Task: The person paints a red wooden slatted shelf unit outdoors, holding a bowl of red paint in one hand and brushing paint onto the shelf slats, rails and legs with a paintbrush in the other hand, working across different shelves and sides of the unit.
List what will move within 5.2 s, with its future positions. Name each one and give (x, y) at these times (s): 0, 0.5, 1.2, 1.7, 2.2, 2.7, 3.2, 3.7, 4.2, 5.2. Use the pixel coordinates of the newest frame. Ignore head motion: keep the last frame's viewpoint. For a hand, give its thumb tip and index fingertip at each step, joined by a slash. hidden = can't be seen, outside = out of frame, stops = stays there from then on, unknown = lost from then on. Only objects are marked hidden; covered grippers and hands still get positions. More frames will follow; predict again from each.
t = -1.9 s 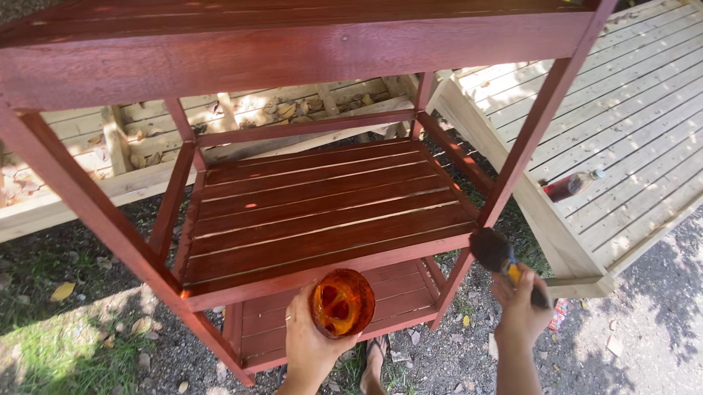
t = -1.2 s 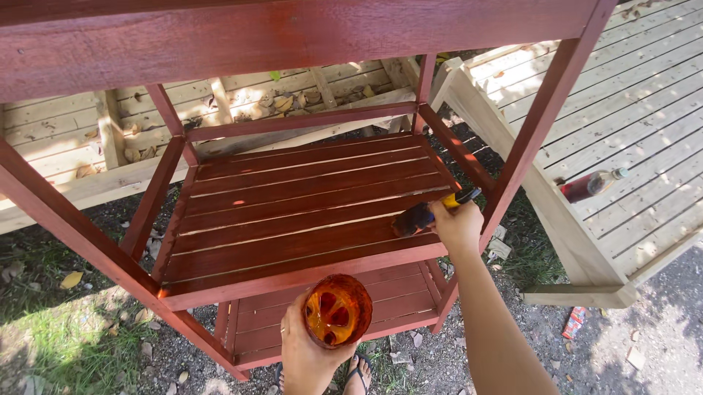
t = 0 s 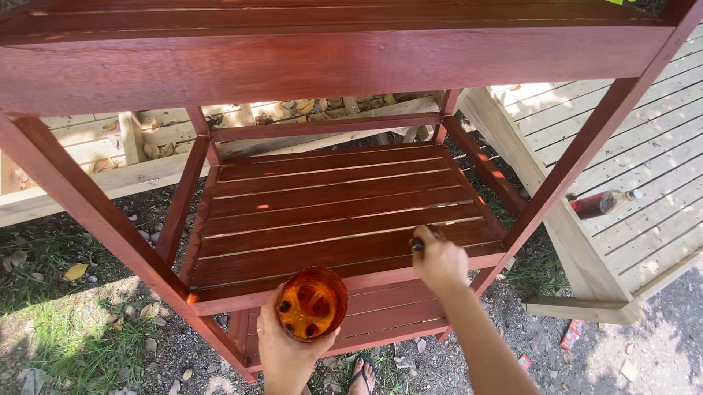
cut plastic bottle cup of red paint: (312, 304) (175, 349) (197, 331) (294, 289) (320, 270) (295, 279) (222, 303) (224, 297) (241, 284) (234, 302)
paintbrush with yellow and black handle: (426, 239) (245, 260) (261, 236) (438, 211) (478, 198) (419, 188) (259, 203) (275, 187) (296, 186) (249, 207)
left hand: (334, 327)/(280, 287) (207, 370)/(136, 342) (230, 345)/(157, 330) (320, 305)/(260, 277) (347, 287)/(288, 258) (321, 296)/(259, 269) (257, 313)/(184, 302) (255, 310)/(188, 296) (271, 294)/(203, 281) (268, 305)/(194, 301)
right hand: (417, 243)/(418, 238) (234, 266)/(236, 260) (256, 223)/(264, 225) (434, 201)/(444, 202) (471, 198)/(483, 189) (409, 189)/(414, 185) (244, 200)/(251, 198) (268, 186)/(268, 182) (290, 186)/(288, 183) (245, 200)/(249, 199)

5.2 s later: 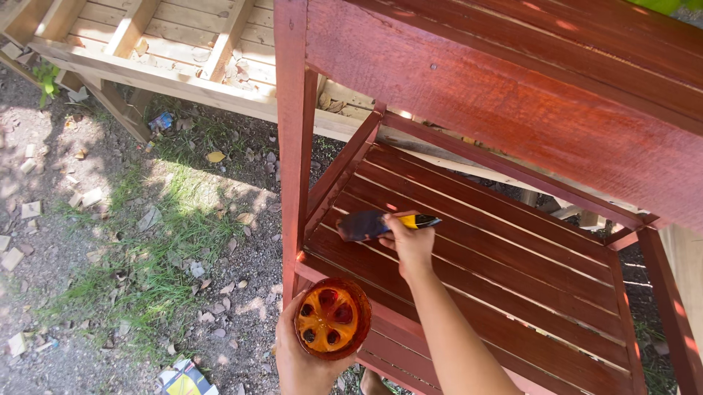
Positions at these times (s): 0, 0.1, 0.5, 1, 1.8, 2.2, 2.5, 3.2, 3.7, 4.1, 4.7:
cut plastic bottle cup of red paint: (332, 318) (323, 323) (282, 340) (230, 373) outside outside outside outside outside outside outside
paintbrush with yellow and black handle: (387, 224) (370, 230) (370, 280) (284, 360) outside outside outside outside outside (315, 375) (335, 379)
left hand: (359, 343)/(300, 292) (348, 348)/(289, 301) (311, 366)/(254, 320) outside/(203, 349) outside outside outside outside outside outside/(230, 387) outside/(266, 367)
right hand: (387, 215)/(391, 217) (369, 219)/(374, 221) (362, 269)/(374, 266) (277, 357)/(278, 348) outside outside outside outside outside (311, 379)/(316, 362) (335, 377)/(338, 364)

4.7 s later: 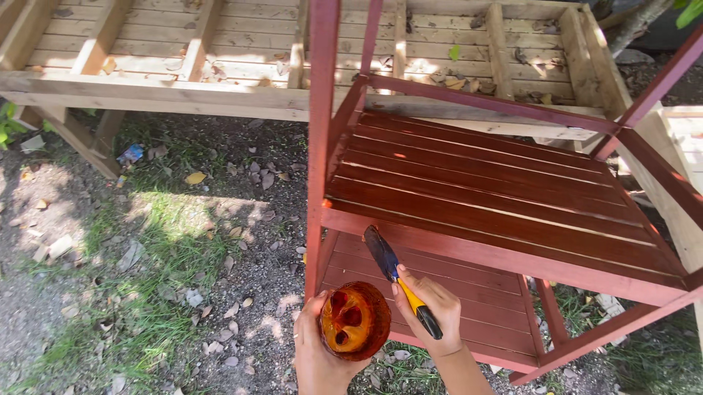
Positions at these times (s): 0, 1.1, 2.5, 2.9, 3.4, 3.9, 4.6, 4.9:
cut plastic bottle cup of red paint: (355, 320) (480, 345) (403, 328) (350, 313) (350, 307) (323, 312) (398, 314) (482, 338)
paintbrush with yellow and black handle: (399, 281) (575, 316) (476, 265) (359, 241) (457, 260) (347, 245) (501, 299) (621, 332)
left hand: (374, 345)/(323, 295) (498, 371)/(449, 318) (426, 350)/(369, 309) (371, 332)/(314, 292) (373, 328)/(316, 284) (344, 337)/(289, 292) (417, 339)/(369, 291) (497, 368)/(454, 308)
right hand: (396, 283)/(399, 262) (567, 318)/(576, 300) (475, 271)/(476, 253) (357, 243)/(358, 229) (455, 263)/(461, 247) (346, 248)/(342, 232) (501, 300)/(508, 282) (620, 332)/(635, 319)

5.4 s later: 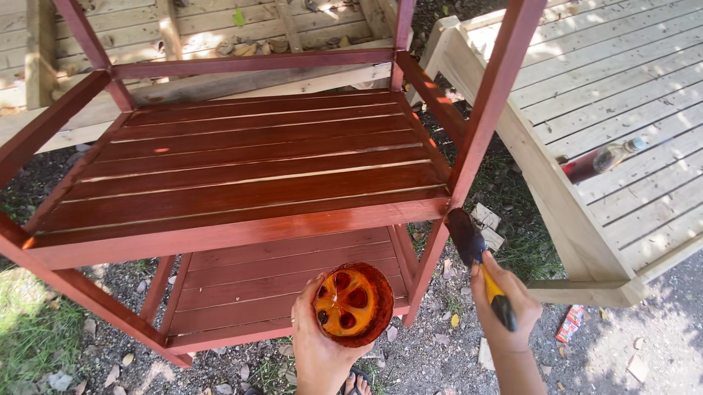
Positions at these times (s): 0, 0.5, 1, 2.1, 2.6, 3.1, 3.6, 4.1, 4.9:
cut plastic bottle cup of red paint: (353, 304) (299, 311) (250, 319) (312, 310) (320, 300) (312, 304) (307, 314) (281, 313) (22, 378)
paintbrush with yellow and black handle: (480, 267) (380, 263) (326, 280) (445, 255) (461, 259) (501, 252) (444, 293) (448, 253) (129, 281)
left hand: (375, 333)/(318, 278) (326, 330)/(265, 293) (282, 338)/(215, 309) (341, 331)/(277, 289) (347, 321)/(282, 278) (340, 325)/(275, 284) (333, 341)/(270, 285) (308, 337)/(242, 287) (67, 383)/outside
right hand: (482, 267)/(492, 254) (369, 264)/(381, 244) (319, 287)/(321, 265) (436, 251)/(447, 236) (456, 263)/(465, 245) (496, 249)/(508, 238) (442, 294)/(451, 284) (438, 249)/(449, 237) (113, 285)/(130, 264)

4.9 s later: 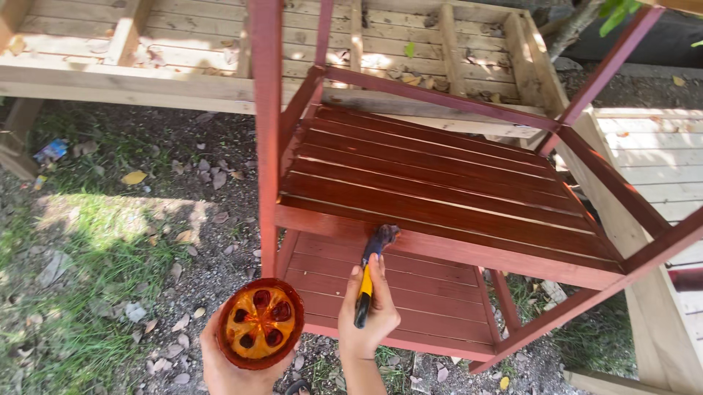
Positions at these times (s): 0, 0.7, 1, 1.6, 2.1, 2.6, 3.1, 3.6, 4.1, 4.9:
cut plastic bottle cup of red paint: (260, 323) (127, 344) (89, 340) (84, 238) (64, 104) (42, 23) (89, 63) (162, 60) (175, 68) (212, 151)
paintbrush with yellow and black handle: (369, 272) (208, 255) (242, 263) (145, 175) (50, 78) (38, 22) (37, 32) (96, 23) (118, 76) (187, 180)
left hand: (292, 340)/(224, 307) (178, 353)/(79, 336) (142, 362)/(43, 323) (118, 286)/(22, 221) (86, 147)/(15, 62) (57, 61)/outside (85, 82)/(98, 15) (149, 88)/(167, 23) (156, 92)/(188, 39) (192, 172)/(227, 125)
right hand: (356, 271)/(370, 257) (200, 260)/(213, 243) (235, 264)/(247, 244) (138, 158)/(145, 150) (35, 76)/(53, 62) (21, 22)/(50, 14) (29, 18)/(61, 17) (80, 22)/(111, 20) (110, 75)/(132, 66) (202, 177)/(205, 175)

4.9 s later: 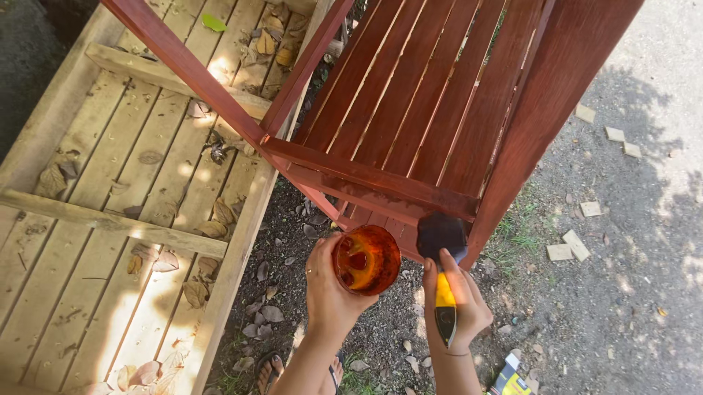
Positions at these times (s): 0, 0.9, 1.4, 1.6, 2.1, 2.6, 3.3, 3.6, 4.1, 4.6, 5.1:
cut plastic bottle cup of red paint: (366, 260) (354, 271) (354, 270) (352, 269) (323, 266) (307, 264) (299, 265) (282, 259) (273, 257) (274, 253) (266, 250)
paintbrush with yellow and black handle: (444, 274) (447, 282) (448, 267) (450, 277) (393, 249) (370, 233) (426, 254) (333, 211) (325, 200) (314, 185) (299, 170)
left hand: (381, 287)/(339, 236) (369, 300)/(326, 245) (368, 300)/(325, 241) (367, 300)/(323, 239) (339, 296)/(294, 240) (325, 291)/(277, 240) (320, 286)/(268, 242) (303, 281)/(250, 238) (297, 275)/(241, 237) (299, 272)/(242, 235) (291, 270)/(233, 233)
right hand: (433, 262)/(447, 252) (438, 263)/(452, 258) (445, 255)/(451, 249) (446, 256)/(454, 253) (388, 240)/(396, 233) (368, 225)/(376, 219) (414, 235)/(421, 230) (328, 204)/(334, 198) (318, 195)/(324, 190) (307, 179)/(313, 175) (294, 169)/(297, 165)

